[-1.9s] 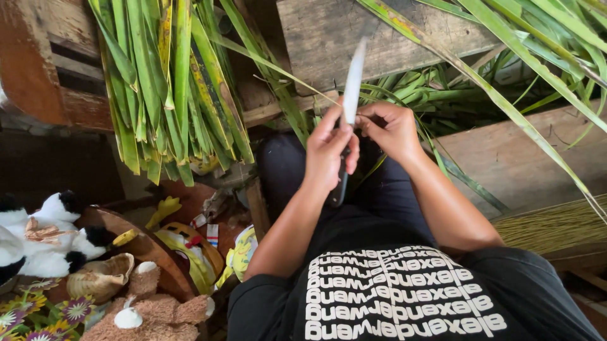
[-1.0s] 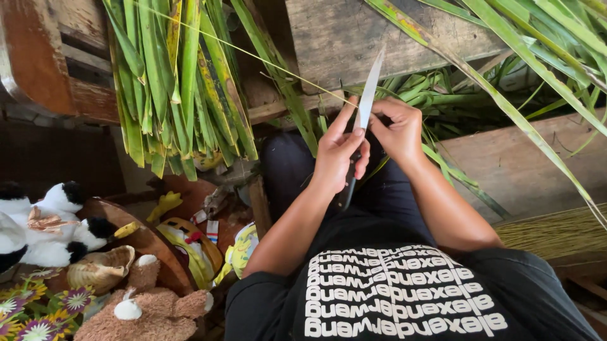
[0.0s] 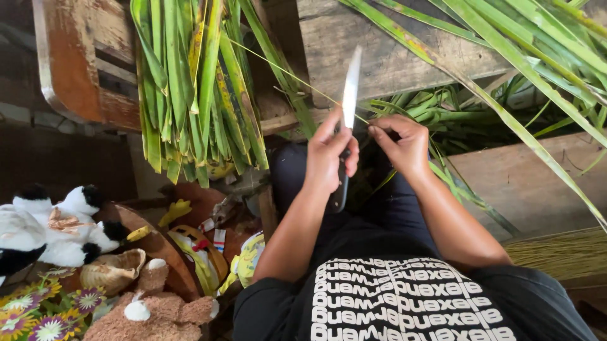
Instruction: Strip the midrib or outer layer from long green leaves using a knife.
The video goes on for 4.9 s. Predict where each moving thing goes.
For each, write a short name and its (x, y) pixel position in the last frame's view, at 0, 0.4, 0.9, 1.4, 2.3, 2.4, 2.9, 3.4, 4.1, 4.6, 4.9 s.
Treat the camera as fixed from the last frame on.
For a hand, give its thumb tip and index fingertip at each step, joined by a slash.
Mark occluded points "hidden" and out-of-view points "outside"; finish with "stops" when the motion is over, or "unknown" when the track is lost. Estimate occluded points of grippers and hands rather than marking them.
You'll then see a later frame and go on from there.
black-handled knife: (347, 126) (361, 135) (359, 134) (365, 139) (347, 128) (341, 125) (317, 115) (375, 144) (367, 140) (362, 133) (369, 134)
long palm leaf midrib: (289, 74) (301, 71) (309, 68) (302, 73) (306, 78) (306, 79) (310, 86) (309, 82) (307, 91) (308, 71) (318, 67)
left hand: (348, 131)/(341, 104) (361, 138)/(351, 109) (359, 137)/(350, 107) (369, 142)/(359, 112) (350, 131)/(338, 103) (342, 128)/(335, 103) (317, 119)/(304, 94) (376, 149)/(369, 116) (368, 142)/(361, 115) (363, 138)/(355, 112) (368, 143)/(364, 111)
right hand: (369, 127)/(369, 125) (371, 124)/(371, 122) (369, 124)/(370, 121) (375, 125)/(374, 122) (372, 126)/(371, 123) (372, 129)/(370, 127) (386, 130)/(386, 126) (383, 121)/(386, 121) (383, 119)/(381, 122) (379, 126)/(378, 124) (380, 125)/(378, 120)

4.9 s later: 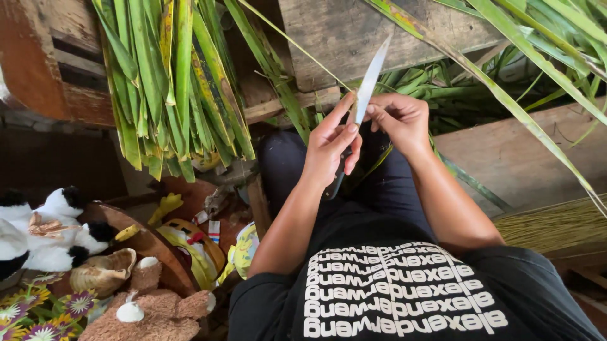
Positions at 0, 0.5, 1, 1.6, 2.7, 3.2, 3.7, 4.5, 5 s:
black-handled knife: (357, 118) (351, 115) (354, 118) (320, 102) (334, 108) (341, 113) (349, 120) (306, 104) (309, 104)
long palm leaf midrib: (299, 47) (291, 49) (293, 47) (288, 56) (291, 38) (289, 47) (289, 53) (288, 69) (287, 66)
left hand: (356, 128)/(351, 94) (351, 122)/(343, 91) (355, 124)/(347, 92) (321, 107)/(310, 78) (335, 114)/(319, 82) (342, 117)/(332, 88) (351, 125)/(341, 92) (308, 108)/(290, 80) (313, 111)/(295, 84)

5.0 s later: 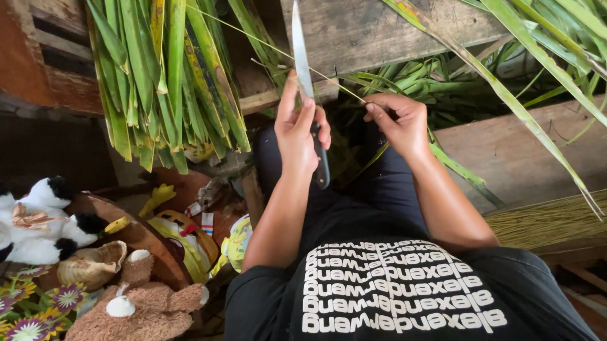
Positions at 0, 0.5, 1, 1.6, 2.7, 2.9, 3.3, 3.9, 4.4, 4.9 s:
black-handled knife: (307, 95) (329, 100) (318, 97) (343, 110) (351, 114) (341, 108) (347, 112) (347, 112) (366, 127) (367, 128)
long palm leaf midrib: (285, 54) (302, 65) (288, 64) (293, 66) (301, 60) (299, 58) (298, 59) (299, 62) (314, 58) (302, 67)
left hand: (311, 102)/(293, 73) (331, 104)/(325, 75) (320, 103)/(312, 77) (345, 115)/(340, 87) (350, 120)/(347, 92) (344, 115)/(337, 85) (349, 119)/(342, 87) (347, 117)/(346, 94) (367, 132)/(365, 103) (367, 133)/(364, 102)
right hand: (370, 105)/(363, 101) (384, 93)/(375, 104) (366, 119)/(359, 124) (364, 111)/(361, 107) (362, 113)/(366, 110) (363, 114)/(365, 113) (361, 114)/(363, 112) (360, 119)/(360, 114) (372, 116)/(373, 122) (374, 112)/(375, 112)

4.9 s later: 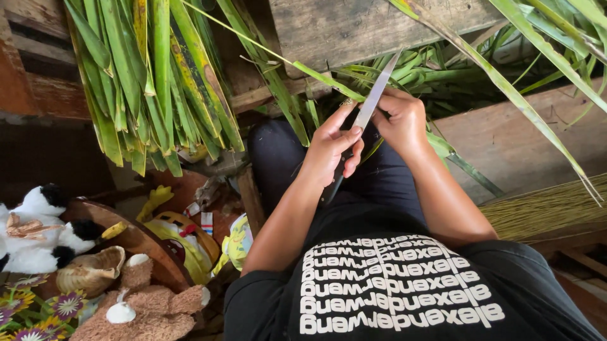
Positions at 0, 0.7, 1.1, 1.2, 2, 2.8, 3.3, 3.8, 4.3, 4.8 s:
black-handled knife: (360, 124) (354, 122) (350, 122) (350, 122) (341, 122) (317, 97) (348, 117) (342, 113) (317, 99) (309, 93)
long palm leaf midrib: (292, 63) (271, 66) (275, 56) (275, 54) (280, 53) (273, 55) (301, 45) (297, 51) (276, 59) (275, 60)
left hand: (361, 130)/(357, 98) (355, 122)/(353, 99) (353, 120)/(349, 99) (352, 121)/(348, 99) (341, 118)/(334, 99) (320, 101)/(311, 84) (352, 117)/(343, 91) (347, 116)/(340, 93) (318, 101)/(313, 80) (311, 94)/(303, 74)
right hand: (368, 107)/(368, 107) (365, 104)/(369, 112) (364, 111)/(364, 111) (363, 111)/(364, 110) (358, 114)/(359, 111) (358, 115)/(358, 114) (359, 112)/(357, 105) (357, 110)/(352, 104) (361, 111)/(354, 103) (362, 108)/(357, 102)

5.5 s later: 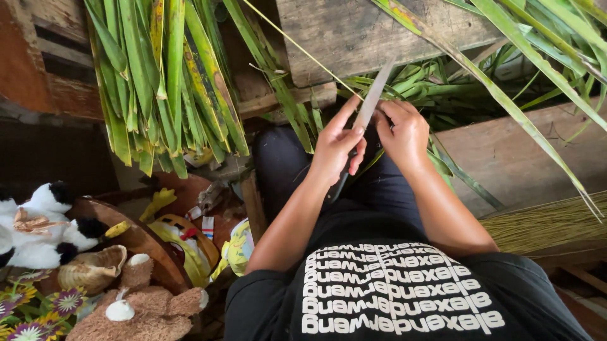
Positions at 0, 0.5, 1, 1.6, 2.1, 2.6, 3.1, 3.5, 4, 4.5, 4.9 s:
black-handled knife: (359, 128) (343, 112) (329, 105) (314, 100) (366, 137) (364, 136) (359, 133) (351, 131) (355, 130) (337, 118) (341, 130)
long palm leaf midrib: (308, 55) (304, 59) (302, 65) (292, 73) (302, 69) (280, 78) (290, 72) (299, 70) (296, 64) (296, 71) (298, 72)
left hand: (362, 129)/(356, 96) (342, 114)/(340, 90) (328, 111)/(320, 81) (315, 105)/(304, 76) (367, 142)/(364, 109) (366, 135)/(365, 108) (361, 127)/(361, 109) (354, 131)/(357, 106) (357, 130)/(355, 107) (340, 119)/(333, 99) (344, 125)/(342, 105)
right hand: (373, 112)/(374, 106) (370, 116)/(364, 111) (366, 125)/(367, 119) (374, 124)/(373, 120) (382, 118)/(381, 116) (382, 116)/(385, 122) (379, 116)/(374, 117) (365, 126)/(391, 72) (367, 120)/(367, 117) (363, 126)/(363, 120) (363, 123)/(358, 116)

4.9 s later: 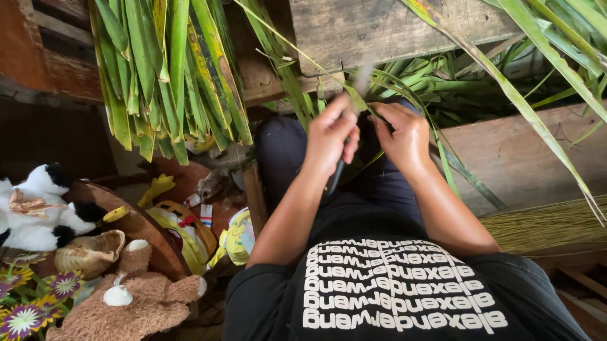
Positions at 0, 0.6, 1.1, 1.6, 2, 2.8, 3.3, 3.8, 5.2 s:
black-handled knife: (349, 121) (342, 111) (341, 108) (333, 92) (314, 83) (360, 121) (337, 99) (358, 116) (353, 119)
long palm leaf midrib: (308, 58) (310, 60) (311, 57) (311, 58) (323, 57) (330, 50) (387, 45) (467, 109) (437, 166)
left hand: (353, 116)/(352, 95) (346, 110)/(338, 89) (346, 108)/(339, 86) (331, 99)/(323, 75) (318, 87)/(307, 56) (364, 122)/(361, 89) (340, 111)/(321, 75) (358, 124)/(345, 87) (351, 126)/(349, 95)
right hand: (373, 115)/(368, 107) (366, 120)/(364, 111) (365, 119)/(363, 109) (375, 120)/(371, 110) (384, 116)/(379, 108) (376, 114)/(377, 105) (394, 101)/(394, 93) (405, 89)/(408, 97) (369, 111)/(366, 116)

